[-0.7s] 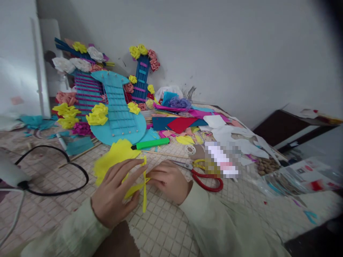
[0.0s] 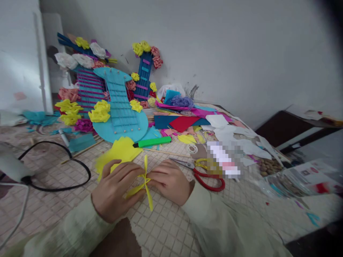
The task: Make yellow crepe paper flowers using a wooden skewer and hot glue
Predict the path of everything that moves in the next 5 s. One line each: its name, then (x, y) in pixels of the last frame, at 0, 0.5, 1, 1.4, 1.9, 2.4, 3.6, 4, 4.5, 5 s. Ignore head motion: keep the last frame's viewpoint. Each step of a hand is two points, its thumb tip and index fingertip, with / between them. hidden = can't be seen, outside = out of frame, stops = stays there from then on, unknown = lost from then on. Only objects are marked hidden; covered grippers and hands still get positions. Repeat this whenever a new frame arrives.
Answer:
yellow crepe paper flower: (146, 182) (145, 181) (144, 183) (145, 184) (144, 184) (148, 174) (146, 177) (146, 180) stops
left hand: (142, 185)/(146, 174) (140, 182)/(145, 179) (138, 185)/(142, 183) (138, 183)/(144, 184) (140, 184)/(143, 185) (139, 181)/(141, 175) (141, 185)/(143, 167) (134, 177)/(140, 167) (135, 180)/(138, 174) (140, 181)/(141, 168)
right hand: (146, 181)/(146, 180) (145, 182)/(144, 181) (146, 183)/(140, 183) (150, 178)/(142, 184) (148, 181)/(143, 185) (150, 173)/(147, 173) (153, 171)/(154, 163) (167, 151)/(166, 153) (163, 149)/(161, 150) (162, 154)/(159, 157)

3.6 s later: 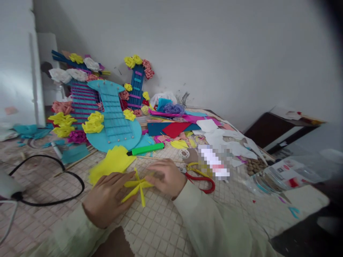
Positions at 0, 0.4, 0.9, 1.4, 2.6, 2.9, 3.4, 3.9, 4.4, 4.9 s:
yellow crepe paper flower: (139, 184) (140, 187) (140, 187) (140, 187) (146, 208) (139, 208) (138, 213) (139, 213) (141, 219) (136, 201)
wooden skewer: (155, 158) (158, 158) (158, 157) (161, 158) (151, 176) (152, 172) (150, 170) (153, 172) (148, 179) (153, 177)
left hand: (135, 193)/(136, 175) (127, 186)/(133, 175) (129, 188)/(131, 182) (134, 189)/(135, 175) (142, 197)/(145, 194) (142, 197)/(145, 189) (139, 194)/(140, 181) (141, 201)/(141, 184) (143, 203)/(145, 186) (136, 205)/(139, 193)
right hand: (146, 178)/(147, 170) (160, 157)/(159, 160) (155, 155)/(155, 157) (154, 161)/(151, 164) (144, 194)/(146, 190) (144, 194)/(147, 183) (143, 189)/(145, 183) (145, 186)/(145, 183) (141, 199)/(145, 192) (144, 204)/(142, 190)

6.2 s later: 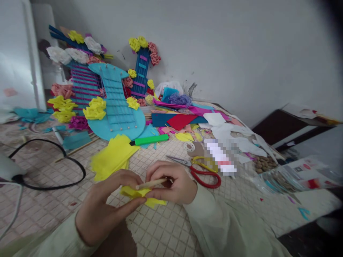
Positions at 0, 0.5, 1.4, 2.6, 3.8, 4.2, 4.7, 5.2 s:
yellow crepe paper flower: (141, 196) (144, 205) (135, 195) (136, 189) (136, 192) (135, 193) (137, 194) (139, 196)
wooden skewer: (154, 183) (159, 172) (153, 172) (151, 171) (141, 179) (141, 179) (144, 181) (151, 179)
left hand: (140, 198)/(140, 189) (142, 190)/(143, 192) (143, 186)/(139, 190) (142, 186)/(136, 194) (140, 187)/(144, 178) (139, 186)/(142, 180) (141, 189)/(145, 188) (143, 192)/(145, 190)
right hand: (145, 199)/(151, 191) (147, 189)/(145, 172) (143, 187)/(142, 165) (144, 186)/(143, 167) (150, 181)/(137, 177) (150, 181)/(139, 182) (143, 186)/(142, 175) (146, 182)/(145, 171)

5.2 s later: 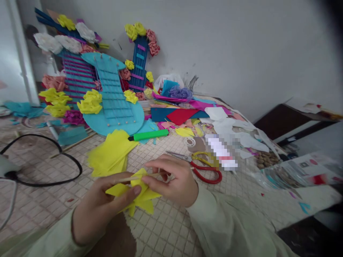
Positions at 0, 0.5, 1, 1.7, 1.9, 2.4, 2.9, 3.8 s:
yellow crepe paper flower: (137, 193) (135, 192) (134, 189) (135, 190) (134, 189) (135, 187) (133, 185) (133, 189)
left hand: (141, 189)/(143, 186) (140, 187)/(138, 186) (139, 185)/(144, 179) (139, 185)/(144, 182) (137, 184)/(141, 179) (136, 180)/(139, 175) (137, 181)/(137, 173) (132, 176)/(133, 182)
right hand: (144, 178)/(144, 168) (145, 175)/(144, 169) (141, 180)/(141, 170) (144, 173)/(145, 164) (142, 176)/(143, 165) (145, 173)/(145, 161) (145, 175)/(146, 163) (141, 181)/(144, 180)

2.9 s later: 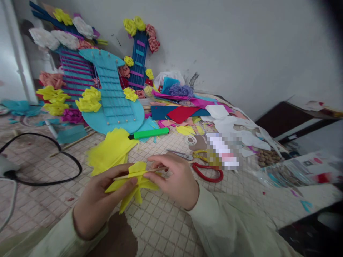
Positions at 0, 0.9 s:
left hand: (137, 180)/(138, 172) (132, 175)/(133, 181)
right hand: (145, 174)/(147, 162) (142, 180)/(145, 179)

